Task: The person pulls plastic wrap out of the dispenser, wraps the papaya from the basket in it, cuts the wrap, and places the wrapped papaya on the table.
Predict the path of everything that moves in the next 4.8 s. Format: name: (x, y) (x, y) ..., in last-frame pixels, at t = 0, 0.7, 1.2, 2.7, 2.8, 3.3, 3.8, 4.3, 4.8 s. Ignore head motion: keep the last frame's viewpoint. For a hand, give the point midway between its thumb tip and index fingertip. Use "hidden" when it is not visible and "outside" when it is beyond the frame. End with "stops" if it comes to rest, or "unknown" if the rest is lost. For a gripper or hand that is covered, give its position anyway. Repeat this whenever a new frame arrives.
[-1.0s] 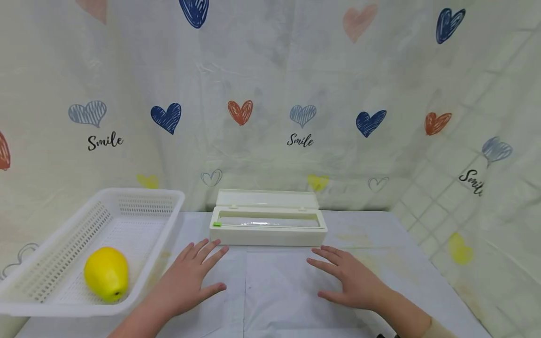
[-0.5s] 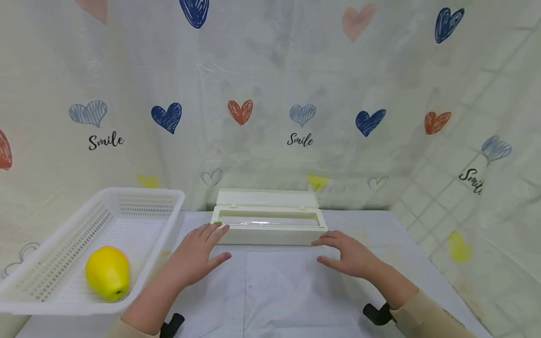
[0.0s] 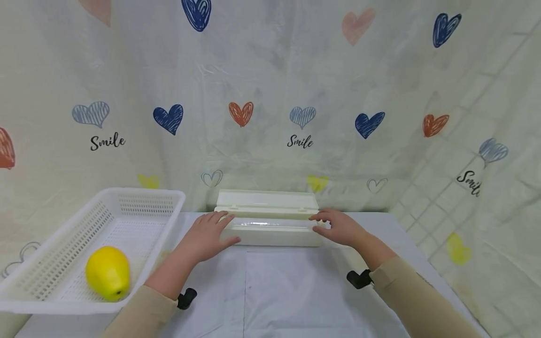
left hand: (243, 228) (244, 227) (240, 224) (236, 213) (237, 214) (239, 216) (237, 212) (237, 210) (237, 205)
right hand: (319, 227) (314, 225) (314, 224) (316, 216) (316, 215) (316, 214) (315, 214) (315, 215) (319, 207)

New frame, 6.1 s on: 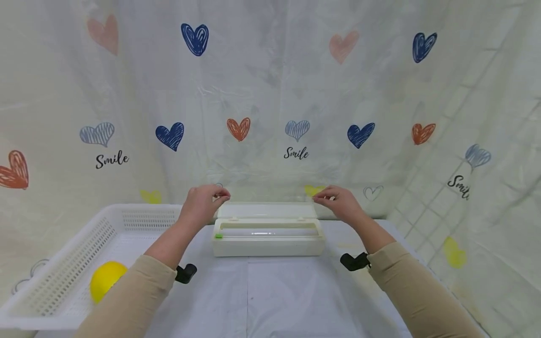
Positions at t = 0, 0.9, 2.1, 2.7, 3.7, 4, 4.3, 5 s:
clear plastic wrap: (270, 215) (271, 208) (273, 202) (275, 210) (275, 276) (275, 284) (274, 291) (273, 291)
left hand: (236, 198) (235, 185) (232, 177) (229, 196) (227, 318) (227, 335) outside outside
right hand: (322, 200) (325, 190) (333, 182) (342, 199) (349, 302) (343, 320) (341, 334) (331, 336)

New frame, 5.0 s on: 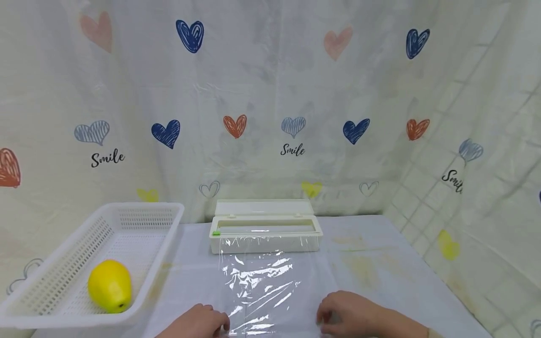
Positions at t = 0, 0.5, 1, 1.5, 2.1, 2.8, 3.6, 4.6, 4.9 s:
yellow papaya: (111, 286) (111, 286) (111, 286) (111, 286) (111, 286) (113, 284) (114, 273) (116, 251) (136, 235)
left hand: outside (231, 328) (224, 335) unknown
right hand: (328, 329) (327, 318) (328, 310) (326, 302) (325, 243) (323, 229) stops

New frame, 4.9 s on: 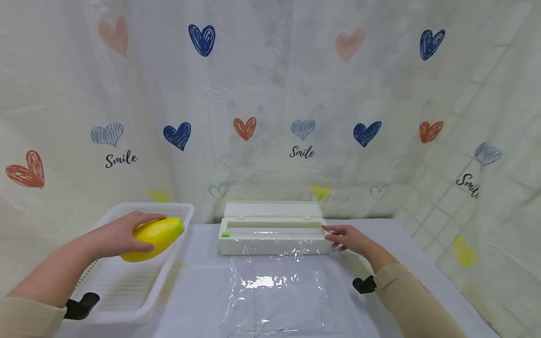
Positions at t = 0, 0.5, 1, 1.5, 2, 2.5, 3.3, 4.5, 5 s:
yellow papaya: (152, 238) (222, 251) (271, 262) (276, 265) (276, 268) (275, 270) (274, 272) (275, 268) (275, 268)
left hand: (167, 236) (234, 250) (278, 260) (285, 265) (285, 269) (284, 267) (276, 275) (240, 329) (242, 318)
right hand: (331, 233) (331, 234) (332, 235) (331, 235) (331, 234) (333, 233) (334, 244) (331, 326) (331, 323)

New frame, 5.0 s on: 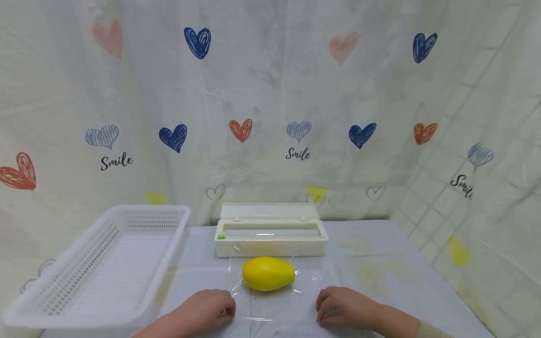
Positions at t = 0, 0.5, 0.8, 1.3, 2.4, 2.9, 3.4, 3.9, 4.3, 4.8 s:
yellow papaya: (268, 273) (268, 273) (268, 273) (268, 273) (268, 273) (268, 273) (268, 273) (270, 266) (270, 264) (269, 259)
clear plastic wrap: (276, 292) (275, 278) (276, 270) (275, 261) (275, 262) (275, 262) (274, 263) (271, 264) stops
left hand: (237, 321) (236, 297) (238, 278) (243, 263) (247, 260) (238, 254) (230, 249) (268, 273) (272, 274) (271, 268)
right hand: (327, 325) (330, 302) (329, 279) (324, 255) (316, 261) (318, 261) (325, 248) (291, 270) (285, 273) (282, 266)

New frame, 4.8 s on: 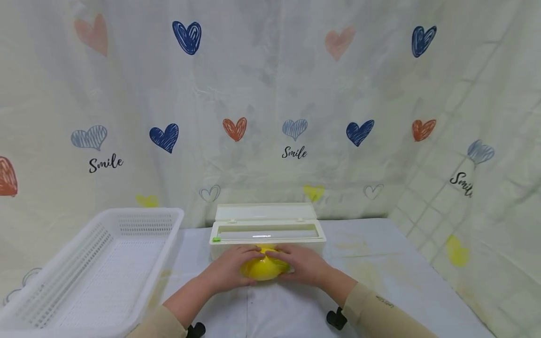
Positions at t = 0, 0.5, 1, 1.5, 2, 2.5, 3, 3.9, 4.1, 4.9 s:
yellow papaya: (265, 265) (264, 263) (268, 262) (270, 260) (268, 255) (266, 252) (265, 246) (269, 242) (268, 241) (267, 221)
clear plastic wrap: (266, 264) (266, 262) (269, 261) (271, 258) (269, 253) (266, 250) (265, 245) (269, 241) (268, 239) (268, 222)
left hand: (268, 271) (265, 262) (271, 269) (271, 264) (271, 257) (268, 250) (263, 243) (270, 245) (270, 243) (269, 224)
right hand: (279, 268) (279, 266) (280, 260) (283, 255) (281, 258) (275, 259) (275, 248) (282, 240) (283, 245) (284, 223)

